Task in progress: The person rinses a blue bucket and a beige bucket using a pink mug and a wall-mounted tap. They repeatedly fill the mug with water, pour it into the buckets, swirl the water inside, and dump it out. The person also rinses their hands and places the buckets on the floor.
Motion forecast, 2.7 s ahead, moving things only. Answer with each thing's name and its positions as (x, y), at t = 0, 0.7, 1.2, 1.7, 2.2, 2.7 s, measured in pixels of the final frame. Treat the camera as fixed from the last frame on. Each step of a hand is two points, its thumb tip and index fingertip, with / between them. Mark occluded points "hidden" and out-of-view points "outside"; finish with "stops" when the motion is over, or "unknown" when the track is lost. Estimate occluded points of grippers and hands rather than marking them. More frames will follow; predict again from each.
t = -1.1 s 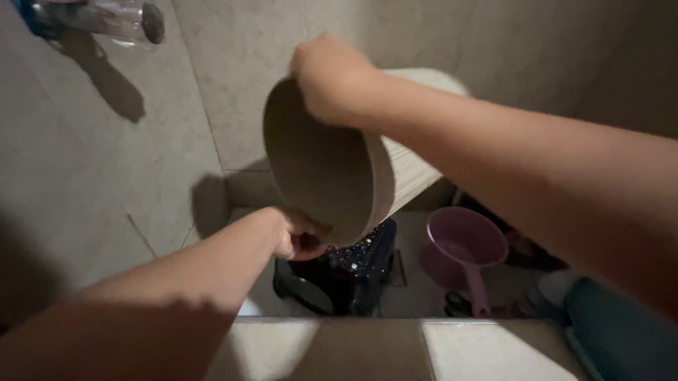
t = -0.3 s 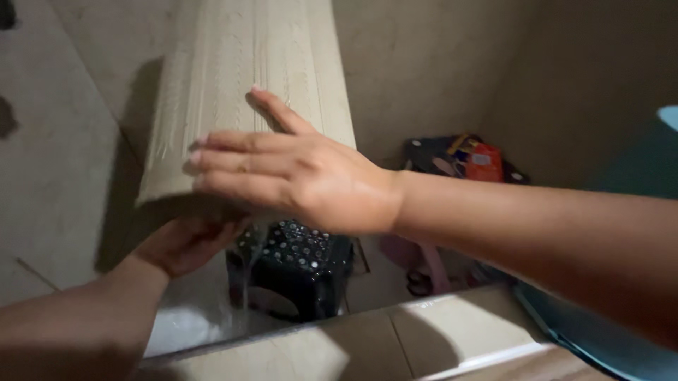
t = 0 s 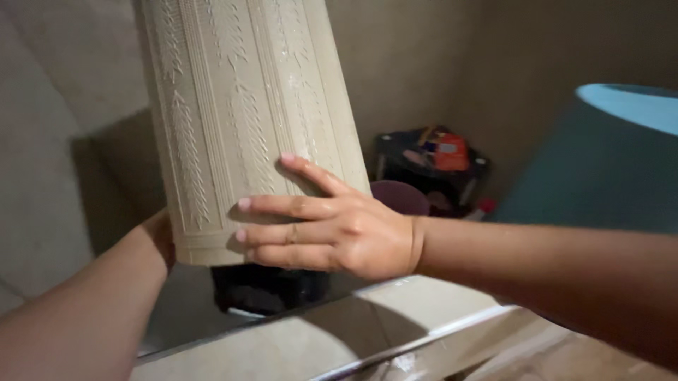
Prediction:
beige patterned bucket: (249, 122) (368, 181) (372, 187) (374, 199) (394, 210) (383, 196)
left hand: (223, 195)/(245, 189) (317, 223)/(336, 226) (308, 232)/(321, 239) (310, 237)/(317, 246) (321, 228)/(331, 243) (385, 299)/(383, 292)
right hand: (297, 259)/(258, 255) (445, 341)/(408, 340) (444, 348)/(406, 351) outside/(419, 373) outside outside/(546, 370)

